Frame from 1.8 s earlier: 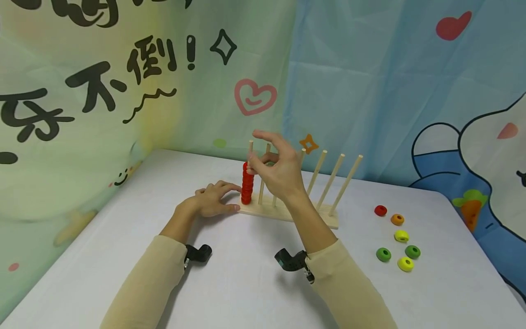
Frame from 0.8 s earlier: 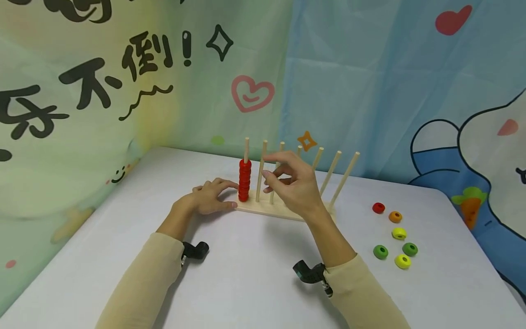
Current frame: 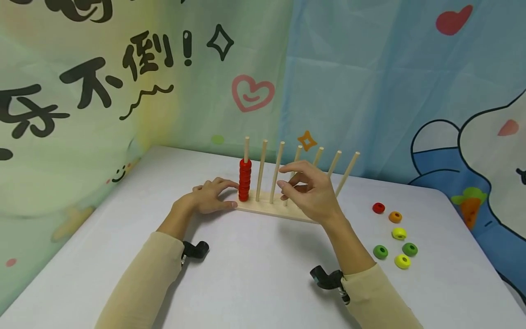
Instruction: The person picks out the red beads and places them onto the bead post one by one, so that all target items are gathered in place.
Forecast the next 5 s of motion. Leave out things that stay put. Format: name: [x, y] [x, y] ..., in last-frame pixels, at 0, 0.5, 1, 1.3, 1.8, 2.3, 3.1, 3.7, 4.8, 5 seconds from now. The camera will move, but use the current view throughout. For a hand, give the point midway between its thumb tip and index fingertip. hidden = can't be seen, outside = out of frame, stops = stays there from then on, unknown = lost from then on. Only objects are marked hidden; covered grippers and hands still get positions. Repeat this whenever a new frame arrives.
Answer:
right hand: [286, 181] [293, 192] [303, 191] [312, 192] [319, 196] [328, 198] [351, 200] [366, 202] [383, 203] [379, 203]

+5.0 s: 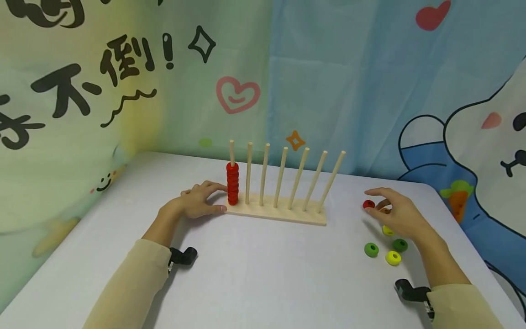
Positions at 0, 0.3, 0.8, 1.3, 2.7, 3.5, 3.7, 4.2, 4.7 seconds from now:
red wooden bead: [368, 205] [368, 205] [368, 205] [368, 211] [359, 202] [344, 212] [338, 213] [323, 214] [312, 212]
right hand: [368, 201] [370, 202] [369, 204] [368, 209] [355, 203] [340, 213] [336, 214] [321, 217] [312, 215]

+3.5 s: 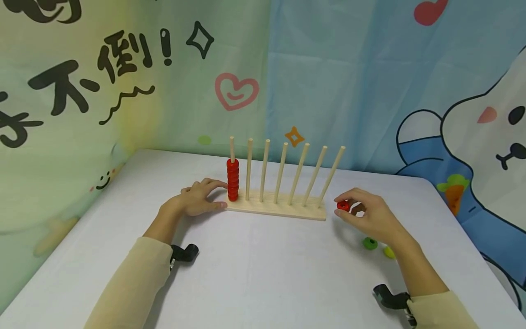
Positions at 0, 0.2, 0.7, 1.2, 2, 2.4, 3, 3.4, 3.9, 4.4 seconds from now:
red wooden bead: [344, 207] [338, 207] [324, 209] [313, 207] [292, 203] [282, 204] [271, 192] [257, 188] [243, 171] [236, 152]
right hand: [339, 208] [336, 209] [321, 212] [312, 211] [293, 206] [283, 208] [271, 196] [260, 190] [249, 175] [242, 155]

